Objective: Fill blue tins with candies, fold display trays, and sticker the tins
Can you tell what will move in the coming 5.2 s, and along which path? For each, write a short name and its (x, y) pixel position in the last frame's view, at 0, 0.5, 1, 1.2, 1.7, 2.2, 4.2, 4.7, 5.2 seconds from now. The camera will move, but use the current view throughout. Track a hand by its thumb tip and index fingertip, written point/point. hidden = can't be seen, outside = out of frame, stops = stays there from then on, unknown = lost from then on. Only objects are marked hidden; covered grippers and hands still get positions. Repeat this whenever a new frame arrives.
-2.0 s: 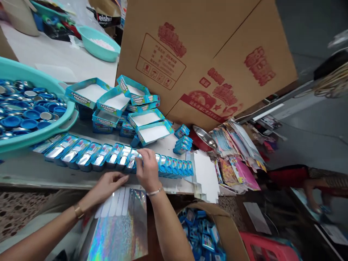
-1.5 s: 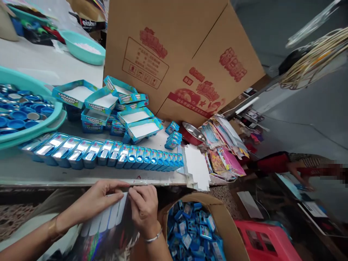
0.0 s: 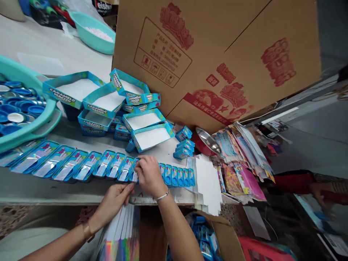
holographic sticker sheet: (121, 233) outside outside outside outside outside outside outside outside
silver sticker strip: (134, 175) (135, 180) (126, 184) (126, 184) (126, 184) (126, 184) (126, 184) (126, 184) hidden
left hand: (135, 183)/(132, 197) (132, 200)/(128, 205) (127, 243)/(131, 227) (129, 243)/(134, 227) (148, 232)/(139, 243) (139, 212)/(147, 203) outside/(134, 242) unknown
right hand: (137, 169)/(136, 169) (147, 172)/(144, 165) (129, 243)/(128, 225) (134, 242)/(134, 225) (152, 243)/(147, 233) (160, 213)/(156, 215) unknown

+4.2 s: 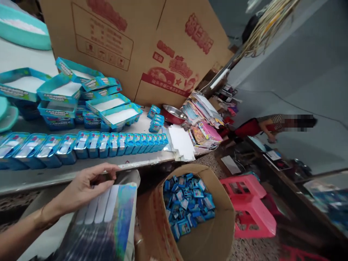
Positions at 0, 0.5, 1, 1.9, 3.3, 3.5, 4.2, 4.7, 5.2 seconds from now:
holographic sticker sheet: (102, 221) (118, 206) (130, 195) (123, 185) (133, 169) (133, 174) (138, 184) (142, 181) (138, 173)
silver sticker strip: hidden hidden hidden (132, 172) (129, 144) (130, 143) (122, 142) stops
silver sticker strip: hidden hidden hidden hidden hidden hidden (145, 172) (149, 167) (142, 146)

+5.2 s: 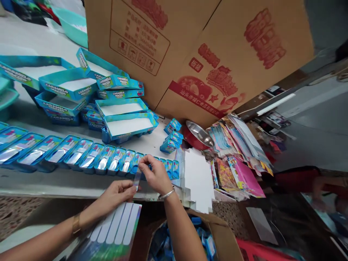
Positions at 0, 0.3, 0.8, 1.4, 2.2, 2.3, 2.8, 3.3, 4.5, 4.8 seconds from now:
holographic sticker sheet: (111, 232) (118, 217) (112, 236) outside outside outside (144, 251) (144, 217) (147, 205) (153, 232)
silver sticker strip: (137, 179) (135, 171) (136, 165) hidden hidden hidden hidden hidden hidden hidden
silver sticker strip: hidden hidden hidden hidden hidden hidden hidden hidden (146, 203) (148, 189)
left hand: (138, 189)/(136, 196) (136, 178)/(130, 191) (136, 176)/(131, 189) (134, 191)/(135, 192) outside outside (146, 238)/(147, 236) (137, 204)/(140, 183) (142, 188)/(145, 180) (140, 194)/(146, 199)
right hand: (140, 164)/(139, 167) (139, 160)/(138, 161) (140, 157)/(138, 153) outside/(141, 256) outside outside (174, 232)/(187, 214) (162, 214)/(156, 204) (159, 193)/(154, 196) (153, 175)/(154, 181)

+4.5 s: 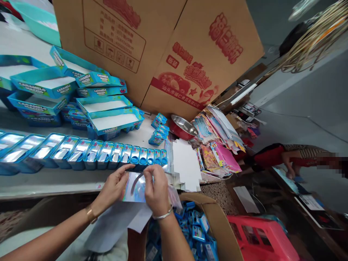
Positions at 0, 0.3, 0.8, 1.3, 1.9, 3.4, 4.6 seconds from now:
holographic sticker sheet: (139, 188) (145, 207) (145, 198) (143, 187) (136, 192) (149, 189) (142, 199)
silver sticker strip: (136, 181) (138, 172) (134, 162) (134, 158) (129, 155) stops
silver sticker strip: hidden hidden hidden hidden (137, 188) (143, 159) (135, 157)
left hand: (132, 174)/(135, 169) (131, 178)/(137, 183) (136, 167)/(135, 177) (136, 165)/(136, 173) (136, 177)/(137, 174) (143, 167)/(142, 175) (146, 175)/(145, 170)
right hand: (146, 172)/(143, 176) (140, 160)/(142, 164) (135, 151)/(136, 152) (135, 150)/(132, 144) (143, 184)/(140, 176) (144, 153)/(143, 151) (147, 189)/(143, 184)

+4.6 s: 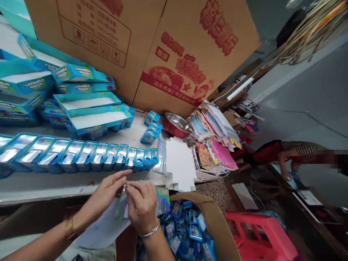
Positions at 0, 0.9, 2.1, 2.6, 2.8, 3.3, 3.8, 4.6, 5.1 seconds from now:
holographic sticker sheet: (124, 204) (125, 201) (145, 207) (148, 204) (148, 202) (146, 196) (138, 197) (143, 207) (157, 209)
silver sticker strip: (123, 191) (130, 196) (141, 177) (141, 164) (140, 164) (139, 161) (135, 158) stops
silver sticker strip: hidden hidden hidden hidden hidden hidden (135, 194) (151, 182) (148, 166)
left hand: (130, 177)/(132, 171) (131, 174)/(132, 169) (129, 168)/(140, 180) (143, 171)/(144, 180) (143, 170)/(144, 178) (141, 167)/(140, 182) (139, 182)/(141, 182) (144, 179)/(145, 179) (151, 169)/(152, 178)
right hand: (130, 193)/(126, 188) (133, 189)/(128, 182) (152, 167)/(150, 171) (143, 155)/(143, 156) (141, 155)/(142, 155) (140, 153)/(139, 150) (144, 188)/(142, 182) (158, 175)/(155, 179) (150, 156)/(152, 157)

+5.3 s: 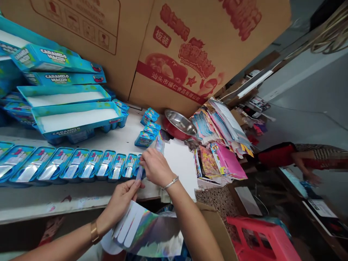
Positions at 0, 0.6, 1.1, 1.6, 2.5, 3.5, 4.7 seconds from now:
holographic sticker sheet: (147, 232) (139, 217) (132, 224) (142, 231) (153, 216) (120, 226) (136, 185)
row of blue tins: (75, 165) (75, 165) (75, 165) (75, 165) (75, 165) (73, 165) (91, 161)
silver sticker strip: hidden hidden (136, 222) (146, 226) (149, 172) hidden hidden
left hand: (142, 180)/(143, 189) (139, 181)/(139, 189) (140, 203)/(130, 215) (148, 203)/(142, 208) (152, 178)/(152, 186) (138, 190)/(141, 183) (139, 164)/(142, 160)
right hand: (141, 162)/(142, 162) (144, 157)/(141, 151) (145, 220)/(141, 203) (162, 218)/(156, 220) (151, 162)/(150, 162) (137, 159)/(148, 147) (143, 133)/(145, 122)

